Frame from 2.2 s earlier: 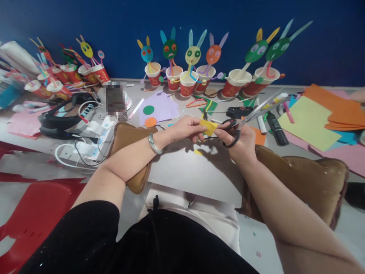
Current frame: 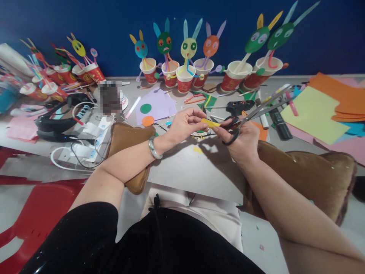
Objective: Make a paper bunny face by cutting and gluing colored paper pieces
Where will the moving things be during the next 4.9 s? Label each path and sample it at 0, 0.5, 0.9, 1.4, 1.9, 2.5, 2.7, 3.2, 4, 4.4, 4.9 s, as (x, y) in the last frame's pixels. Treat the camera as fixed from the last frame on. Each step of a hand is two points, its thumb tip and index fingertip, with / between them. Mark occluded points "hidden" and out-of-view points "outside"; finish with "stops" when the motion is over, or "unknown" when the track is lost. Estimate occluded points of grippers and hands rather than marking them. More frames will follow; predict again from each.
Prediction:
black-handled scissors: (244, 121) (245, 123) (246, 124) (249, 124) (248, 124) (245, 123) (245, 124) (249, 122) (259, 127) stops
left hand: (217, 125)/(204, 118) (217, 127)/(207, 120) (217, 126)/(206, 120) (216, 127)/(205, 120) (216, 129)/(207, 121) (219, 131)/(208, 127) (221, 131)/(205, 134) (218, 130)/(204, 132) (215, 124)/(209, 125) (215, 126)/(209, 125) (215, 124)/(206, 126)
right hand: (207, 126)/(221, 127) (207, 128)/(221, 128) (207, 129)/(221, 128) (208, 129)/(220, 128) (208, 130)/(221, 128) (207, 130)/(220, 129) (206, 131)/(221, 129) (209, 127)/(222, 128) (215, 127)/(228, 127) stops

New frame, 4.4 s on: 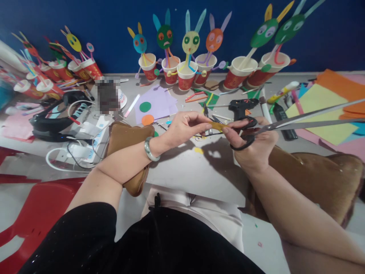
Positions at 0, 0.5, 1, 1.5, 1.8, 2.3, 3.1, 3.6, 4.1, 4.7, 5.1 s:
small yellow paper piece: (217, 126) (216, 126) (214, 128) (213, 128) (212, 131) (212, 130) (210, 131) (209, 133) (213, 131) (213, 125) (208, 137)
black-handled scissors: (267, 128) (267, 127) (261, 126) (256, 125) (253, 124) (251, 125) (248, 124) (243, 123) (242, 123) (250, 119) (238, 123)
left hand: (218, 126)/(211, 125) (218, 125)/(208, 126) (219, 125)/(205, 127) (216, 127)/(205, 128) (221, 131)/(206, 131) (220, 130)/(201, 125) (213, 130)/(214, 121) (217, 137)/(200, 139) (216, 135)/(200, 137) (220, 130)/(203, 134) (214, 141)/(204, 140)
right hand: (219, 125)/(233, 128) (218, 126)/(231, 129) (215, 128)/(228, 129) (212, 130)/(227, 130) (209, 132)/(224, 131) (209, 131)/(226, 131) (208, 131)/(226, 131) (205, 136)/(220, 132) (204, 136)/(220, 130) (211, 129)/(224, 125) (204, 137)/(218, 132)

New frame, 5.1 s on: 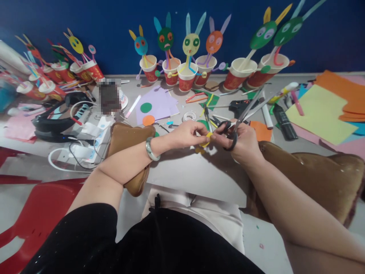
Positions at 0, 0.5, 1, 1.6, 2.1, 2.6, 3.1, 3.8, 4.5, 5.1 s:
small yellow paper piece: (209, 137) (210, 127) (210, 129) (206, 118) (194, 103) (194, 103) (196, 104) (198, 106) (194, 102) (193, 101)
black-handled scissors: (238, 123) (241, 123) (243, 124) (242, 123) (212, 136) (211, 136) (211, 137) (213, 135) stops
left hand: (214, 142)/(204, 140) (224, 130)/(201, 133) (219, 121)/(203, 125) (217, 115)/(198, 124) (199, 101)/(193, 107) (200, 100)/(191, 107) (203, 99)/(191, 110) (210, 107)/(194, 117) (200, 99)/(191, 108) (199, 99)/(192, 107)
right hand: (205, 137)/(218, 132) (204, 135)/(219, 130) (205, 135)/(220, 131) (205, 134)/(220, 131) (210, 150)/(205, 156) (208, 152)/(205, 158) (207, 153)/(205, 158) (209, 150)/(205, 154) (207, 148)/(206, 156) unknown

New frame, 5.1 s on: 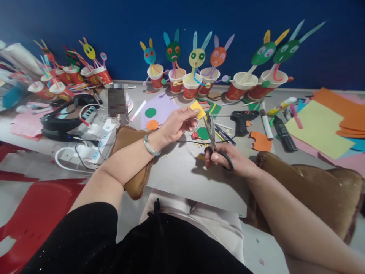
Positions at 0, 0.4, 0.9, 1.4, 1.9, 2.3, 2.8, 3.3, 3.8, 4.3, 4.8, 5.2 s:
small yellow paper piece: (198, 110) (199, 110) (205, 118) (208, 123) (207, 121) (208, 121) (208, 122) (209, 124) (210, 127) (210, 136) (212, 136) (213, 135)
black-handled scissors: (214, 142) (215, 142) (215, 142) (219, 142) (220, 139) (220, 139) (218, 138) (219, 139) (230, 138) (228, 135) (231, 132) (235, 131)
left hand: (203, 108)/(196, 114) (206, 108)/(195, 117) (216, 117)/(197, 126) (220, 121)/(199, 129) (217, 119)/(202, 127) (217, 118)/(201, 127) (219, 119)/(200, 128) (219, 124)/(201, 131) (222, 128)/(203, 132) (221, 140)/(203, 141) (219, 133)/(205, 136) (215, 119)/(207, 130)

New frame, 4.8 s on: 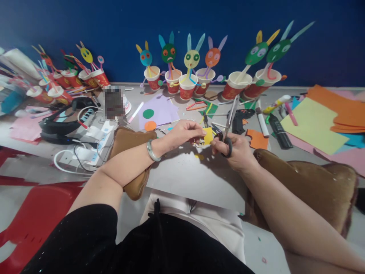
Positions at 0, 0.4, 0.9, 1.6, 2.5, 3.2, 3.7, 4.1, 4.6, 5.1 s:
small yellow paper piece: (208, 135) (210, 134) (206, 136) (209, 136) (210, 140) (206, 139) (214, 130) (210, 131) stops
black-handled scissors: (227, 131) (230, 129) (226, 132) (236, 134) (225, 146) (218, 150) (244, 130) (238, 131) (236, 138) (234, 135)
left hand: (215, 131)/(202, 135) (211, 119)/(204, 129) (213, 138)/(203, 136) (210, 136)/(207, 134) (204, 137)/(205, 135) (200, 136)/(205, 134) (206, 130)/(206, 127) (221, 133)/(209, 136) (215, 125)/(202, 131) (216, 128)/(203, 134)
right hand: (204, 140)/(213, 145) (205, 138)/(215, 144) (203, 142)/(213, 144) (209, 139)/(216, 138) (211, 143)/(217, 149) (209, 143)/(214, 148) (214, 135)/(218, 139) (211, 135)/(214, 139) (212, 137)/(218, 139) (210, 137)/(217, 139)

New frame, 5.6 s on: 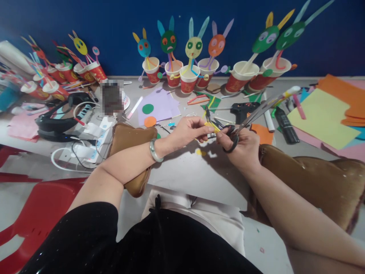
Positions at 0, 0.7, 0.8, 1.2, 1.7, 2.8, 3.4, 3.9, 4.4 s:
black-handled scissors: (241, 128) (238, 129) (239, 129) (237, 129) (233, 134) (238, 135) (237, 128) stops
left hand: (225, 127)/(206, 131) (224, 129)/(203, 132) (223, 129)/(203, 131) (223, 130)/(207, 130) (220, 135)/(209, 132) (221, 134)/(207, 131) (221, 131)/(199, 125) (217, 124)/(199, 118) (224, 133)/(213, 134)
right hand: (211, 131)/(219, 139) (210, 133)/(220, 140) (210, 132)/(219, 137) (211, 133)/(220, 139) (215, 135)/(224, 146) (215, 135)/(221, 141) (218, 138)/(219, 138) (217, 135)/(221, 137) (210, 133)/(220, 138)

